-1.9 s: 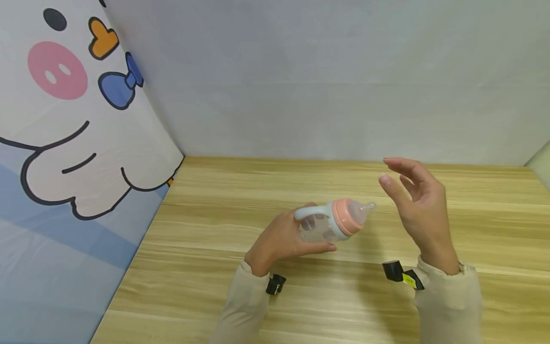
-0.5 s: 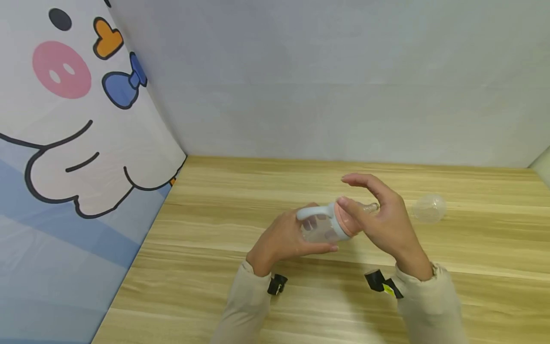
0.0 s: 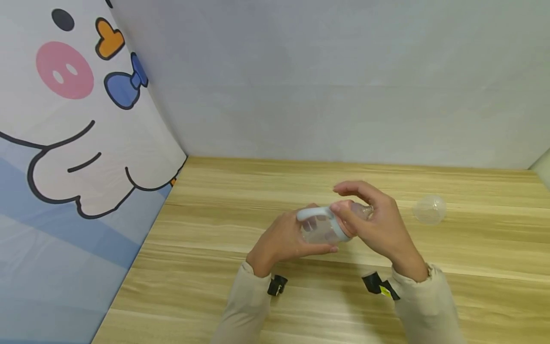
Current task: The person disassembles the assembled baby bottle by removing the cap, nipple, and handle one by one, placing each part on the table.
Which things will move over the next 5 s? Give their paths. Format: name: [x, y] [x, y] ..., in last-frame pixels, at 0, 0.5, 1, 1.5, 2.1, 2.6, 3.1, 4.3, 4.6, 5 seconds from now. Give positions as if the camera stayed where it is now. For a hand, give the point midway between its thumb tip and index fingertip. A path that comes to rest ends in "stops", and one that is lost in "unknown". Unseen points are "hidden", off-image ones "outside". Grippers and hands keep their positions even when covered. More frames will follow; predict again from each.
nipple with pink collar and straw: [353, 215] [354, 212] [360, 214] [360, 215] [349, 202] [350, 204] [350, 200] [351, 200] [353, 200] [367, 196]
right hand: [327, 198] [328, 202] [337, 202] [346, 194] [335, 186] [333, 190] [327, 191] [329, 191] [331, 193] [346, 191]

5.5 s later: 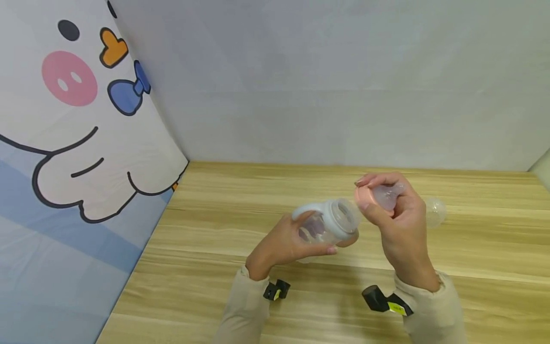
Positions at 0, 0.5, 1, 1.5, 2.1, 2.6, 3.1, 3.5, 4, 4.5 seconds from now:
nipple with pink collar and straw: [376, 198] [390, 194] [404, 192] [413, 192] [428, 194] [443, 193] [455, 194] [462, 197] [458, 191] [431, 185]
right hand: [355, 193] [371, 190] [382, 188] [393, 188] [406, 189] [420, 188] [431, 189] [439, 194] [434, 185] [407, 180]

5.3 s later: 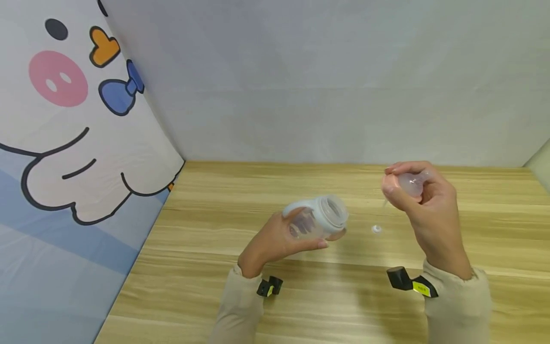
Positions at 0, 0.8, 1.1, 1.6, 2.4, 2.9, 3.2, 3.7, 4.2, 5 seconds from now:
nipple with pink collar and straw: [405, 184] [389, 186] [381, 188] [373, 189] [382, 194] [386, 196] [381, 199] [372, 204] [372, 207] [369, 214]
right hand: [378, 181] [362, 181] [357, 182] [349, 185] [357, 188] [361, 190] [359, 195] [354, 201] [352, 205] [349, 208]

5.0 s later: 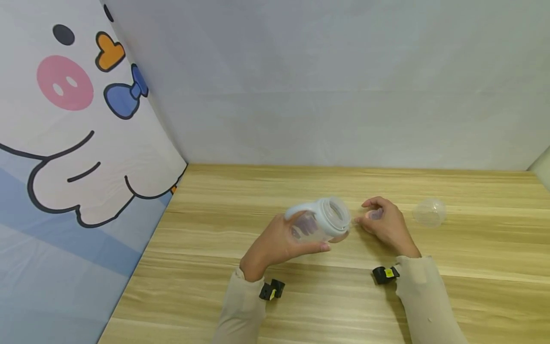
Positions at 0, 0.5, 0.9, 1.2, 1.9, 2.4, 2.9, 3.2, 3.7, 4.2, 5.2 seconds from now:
nipple with pink collar and straw: [374, 216] [369, 230] stops
right hand: [351, 210] [354, 206] [356, 198] [355, 193] [356, 189] [352, 191] [345, 193] [338, 199] [317, 210] [315, 209] [320, 204]

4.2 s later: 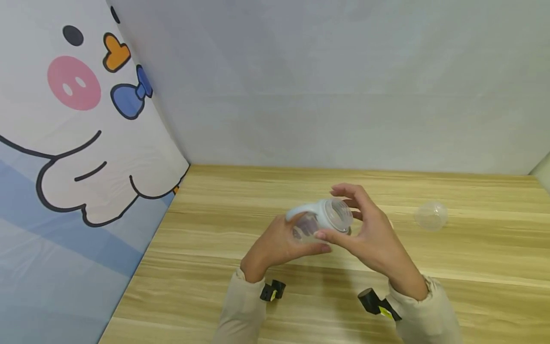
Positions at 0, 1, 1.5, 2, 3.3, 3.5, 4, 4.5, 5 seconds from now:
pale blue and pink bottle handle ring: [333, 217] [342, 209] [357, 197] [366, 193] [352, 204] [353, 208] [353, 217] [350, 224] [347, 226]
right hand: [319, 208] [325, 203] [341, 192] [349, 184] [340, 198] [340, 201] [339, 207] [338, 208] [337, 212]

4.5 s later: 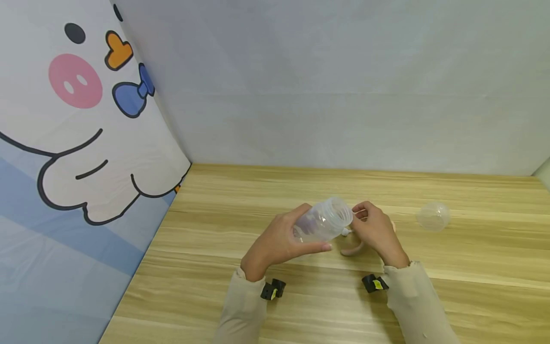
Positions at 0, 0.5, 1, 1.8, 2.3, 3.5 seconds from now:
clear baby bottle body: [322, 222] [322, 221] [321, 219] [301, 200] [297, 200] [298, 213]
left hand: [320, 228] [320, 228] [318, 223] [304, 200] [300, 200] [299, 209]

